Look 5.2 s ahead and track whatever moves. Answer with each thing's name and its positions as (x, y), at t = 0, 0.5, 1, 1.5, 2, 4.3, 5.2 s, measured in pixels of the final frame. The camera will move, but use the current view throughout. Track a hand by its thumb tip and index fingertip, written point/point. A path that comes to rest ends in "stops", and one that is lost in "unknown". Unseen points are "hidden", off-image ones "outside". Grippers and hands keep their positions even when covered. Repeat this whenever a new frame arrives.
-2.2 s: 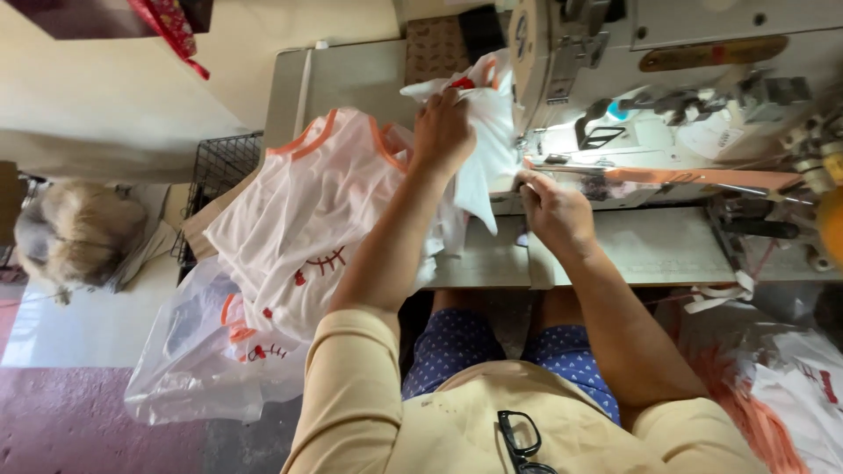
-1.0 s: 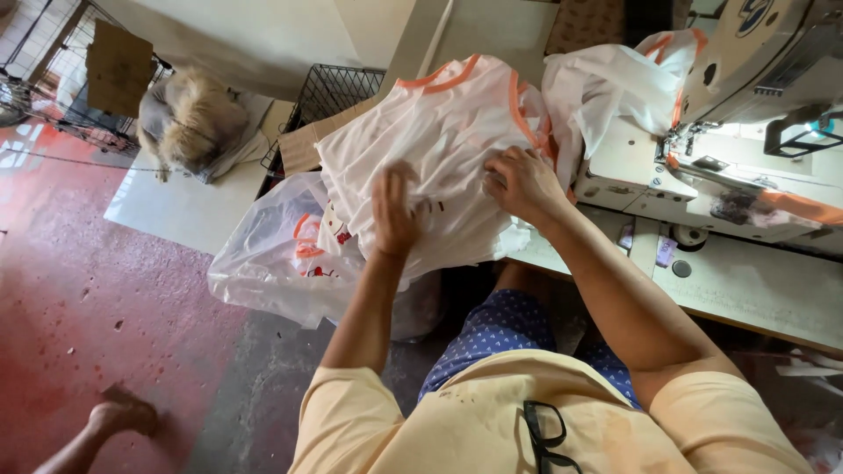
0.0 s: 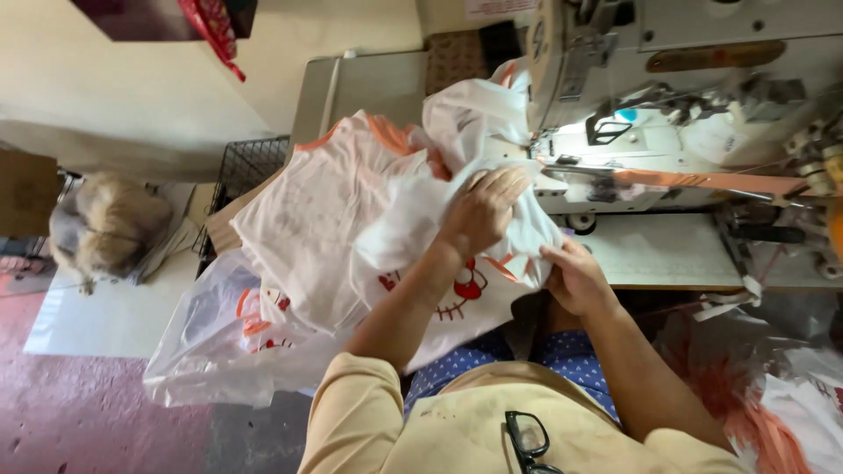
white Hello Kitty shirt with orange trim: (441, 257) (479, 237) (484, 248) (514, 244) (492, 212) (465, 133) (465, 133)
left hand: (506, 196)/(524, 175) (535, 185)/(536, 162) (542, 191)/(540, 157) (474, 229)/(475, 204) (481, 128)/(470, 124) unknown
right hand: (541, 245)/(535, 236) (573, 240)/(565, 236) (588, 242)/(580, 238) (578, 277)/(578, 285) (552, 241)/(549, 250) (564, 243)/(566, 230) (486, 237)/(495, 242)

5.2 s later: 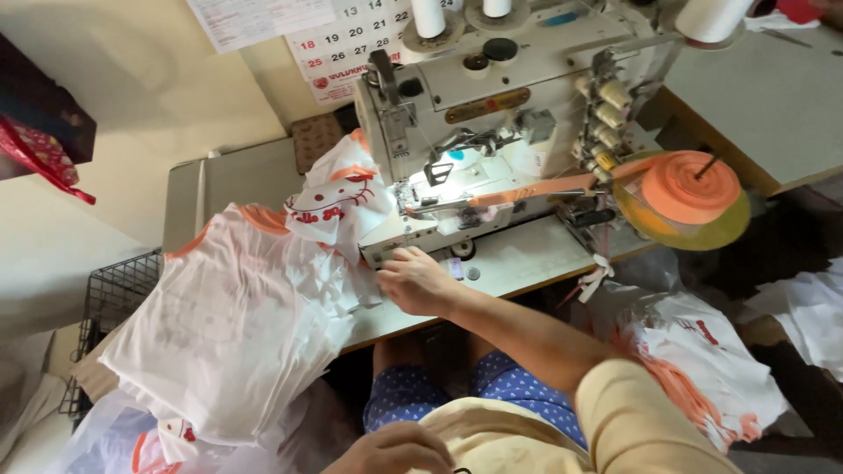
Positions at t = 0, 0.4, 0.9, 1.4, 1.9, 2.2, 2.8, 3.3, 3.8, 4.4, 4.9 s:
white Hello Kitty shirt with orange trim: (336, 198) (357, 162) (314, 154) stops
white Hello Kitty shirt with orange trim: (224, 323) (224, 323) (200, 314) (188, 297) (375, 301) (388, 284) (381, 255) (374, 245) (368, 239) (357, 209) (321, 194)
left hand: outside/(449, 470) (319, 437)/(329, 403) (293, 327)/(288, 314) (237, 348)/(236, 349) (391, 243)/(390, 221) (411, 226)/(403, 202) (357, 233)/(336, 212) (358, 213)/(345, 189) (379, 289)/(398, 254) (358, 194)/(367, 192) (281, 249)/(278, 260)
right hand: (383, 286)/(392, 288) (340, 223)/(350, 207) (291, 233)/(284, 237) (281, 256)/(275, 248) (429, 277)/(422, 276) (455, 257)/(449, 263) (447, 280)/(446, 284) (422, 244)/(421, 250) (445, 277)/(433, 259) (411, 223)/(405, 218) (332, 228)/(329, 215)

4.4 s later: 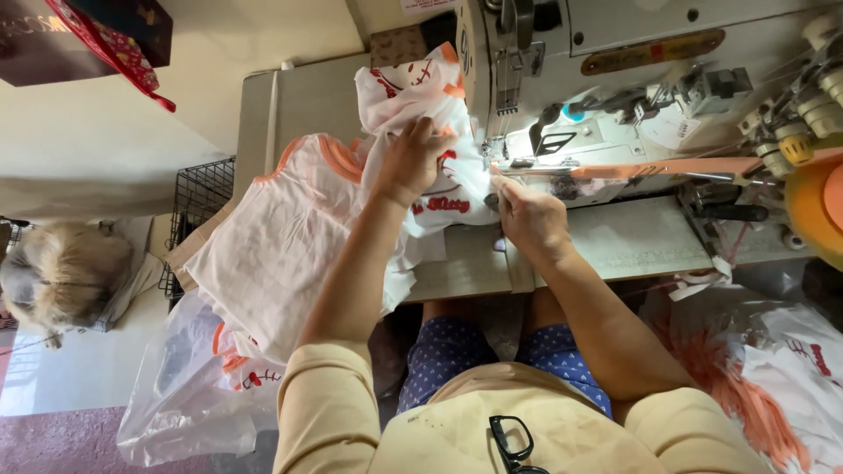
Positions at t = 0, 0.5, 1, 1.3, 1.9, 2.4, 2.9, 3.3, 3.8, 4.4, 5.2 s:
white Hello Kitty shirt with orange trim: (441, 171) (414, 141) (397, 67) stops
white Hello Kitty shirt with orange trim: (283, 244) (283, 244) (277, 256) (279, 263) (278, 262) (369, 297) (464, 283) (468, 271) (469, 255) (455, 203) (432, 153)
left hand: (441, 145)/(452, 144) (353, 207)/(349, 218) (339, 302)/(341, 294) (333, 330)/(329, 326) (335, 311)/(335, 314) (376, 214)/(367, 210) (491, 206)/(482, 174) (465, 217)/(465, 198) (436, 180)/(415, 172) (458, 260)/(480, 221) (412, 158)/(432, 132)
right hand: (498, 190)/(492, 183) (408, 182)/(406, 166) (372, 277)/(358, 245) (388, 233)/(374, 223) (373, 274)/(366, 243) (458, 286)/(443, 272) (530, 255)/(527, 263) (533, 239)/(531, 238) (528, 267)/(526, 278) (516, 250)/(513, 223) (492, 196)/(488, 190)

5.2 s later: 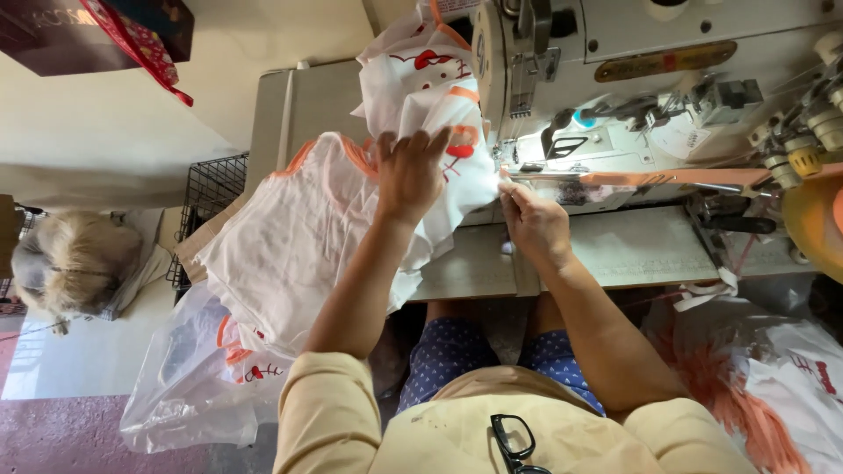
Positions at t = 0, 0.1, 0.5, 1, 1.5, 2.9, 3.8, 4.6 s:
white Hello Kitty shirt with orange trim: (448, 151) (448, 146) (423, 139) (418, 111) stops
white Hello Kitty shirt with orange trim: (296, 244) (296, 244) (296, 244) (291, 246) (292, 246) (484, 257) (463, 213) (446, 142)
left hand: (428, 156)/(449, 131) (433, 145)/(445, 113) (347, 245)/(347, 254) (363, 281)/(357, 264) (355, 301)/(349, 305) (444, 252)/(444, 233) (468, 284)/(494, 231) (423, 132)/(449, 111)
right hand: (505, 196)/(501, 191) (499, 194)/(498, 185) (430, 182)/(424, 171) (368, 237)/(367, 240) (385, 229)/(378, 208) (552, 272)/(550, 281) (527, 256)/(525, 225) (494, 195)/(489, 180)

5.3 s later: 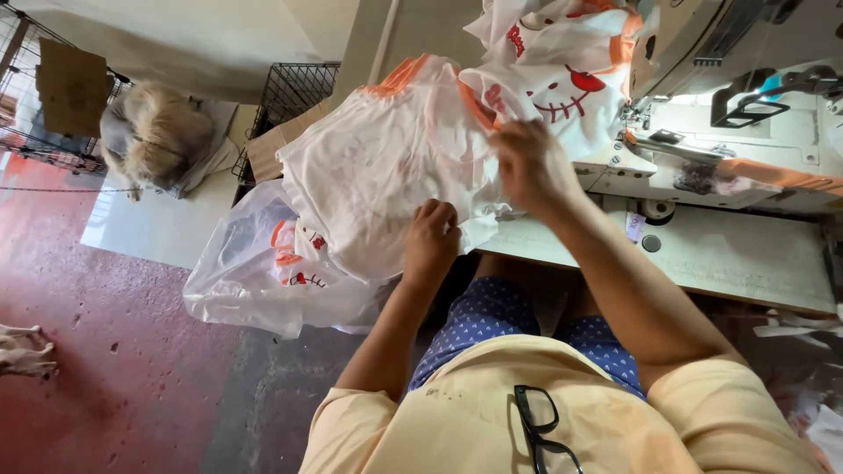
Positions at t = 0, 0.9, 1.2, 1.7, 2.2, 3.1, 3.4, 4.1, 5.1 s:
white Hello Kitty shirt with orange trim: (382, 171) (574, 246) (609, 230) (597, 212) (587, 168) (580, 122) (565, 87) (551, 59) (604, 49)
white Hello Kitty shirt with orange trim: hidden (431, 172) (431, 172) (431, 172) (431, 172) (431, 172) (431, 172) (378, 159) (413, 167)
left hand: (449, 233)/(450, 227) (610, 188)/(623, 152) (629, 166)/(627, 140) (553, 150)/(535, 141) (557, 87)/(547, 74) (501, 90)/(521, 65) (519, 66)/(531, 17) (422, 191)/(423, 174) (406, 201)/(399, 203)
right hand: (503, 153)/(489, 147) (631, 254)/(624, 250) (655, 226)/(648, 236) (621, 265)/(620, 276) (618, 204)/(614, 211) (622, 169)/(616, 158) (597, 162)/(609, 148) (522, 96)/(525, 81) (493, 183)/(487, 161)

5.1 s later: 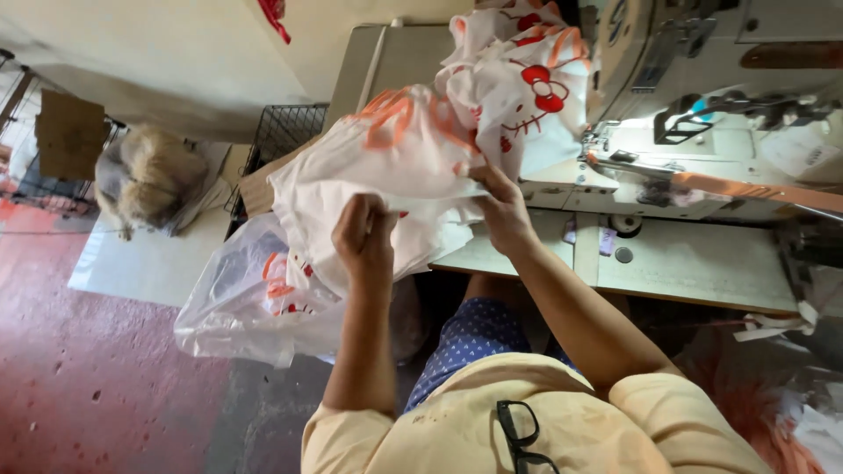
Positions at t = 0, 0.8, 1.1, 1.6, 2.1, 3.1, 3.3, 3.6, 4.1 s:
white Hello Kitty shirt with orange trim: (395, 171) (575, 226) (568, 219) (541, 203) (542, 190) (528, 121) (511, 105) (510, 123) (510, 123)
white Hello Kitty shirt with orange trim: hidden (379, 178) (379, 178) (379, 178) (379, 178) (379, 178) (379, 178) (365, 181) (362, 192)
left hand: (393, 215)/(386, 217) (585, 178)/(577, 158) (508, 231)/(507, 214) (520, 126)/(505, 96) (522, 251)/(543, 206) (502, 120)/(529, 81) (428, 190)/(431, 187) (405, 250)/(408, 250) (409, 239)/(412, 239)
right hand: (473, 198)/(466, 178) (618, 229)/(612, 226) (614, 258)/(609, 265) (589, 246)/(586, 259) (594, 247)/(600, 214) (519, 183)/(517, 179) (505, 135)/(504, 129) (455, 186)/(454, 194) (454, 208)/(440, 196)

